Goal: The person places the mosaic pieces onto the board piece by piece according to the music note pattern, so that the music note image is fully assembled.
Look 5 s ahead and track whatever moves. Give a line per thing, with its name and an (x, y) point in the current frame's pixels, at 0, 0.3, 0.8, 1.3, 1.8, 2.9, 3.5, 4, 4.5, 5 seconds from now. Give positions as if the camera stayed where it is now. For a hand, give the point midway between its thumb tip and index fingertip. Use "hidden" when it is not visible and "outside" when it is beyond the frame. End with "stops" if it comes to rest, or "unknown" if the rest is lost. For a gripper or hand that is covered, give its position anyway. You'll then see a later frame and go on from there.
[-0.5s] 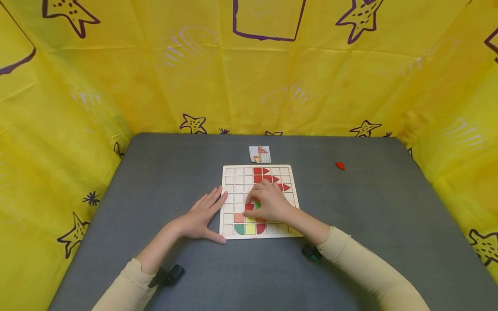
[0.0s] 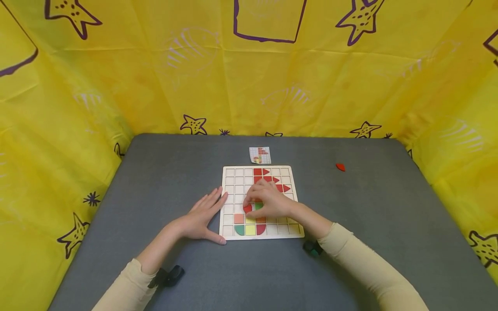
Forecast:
red leaf-shaped mosaic piece: (341, 167) (341, 167) (341, 167) (341, 167) (341, 167) (337, 166) (333, 167) (316, 169) (279, 183) (249, 204)
right hand: (242, 214) (246, 213) (250, 211) (248, 210) (281, 186) (339, 170) (335, 168) (317, 171) (279, 185) (247, 207)

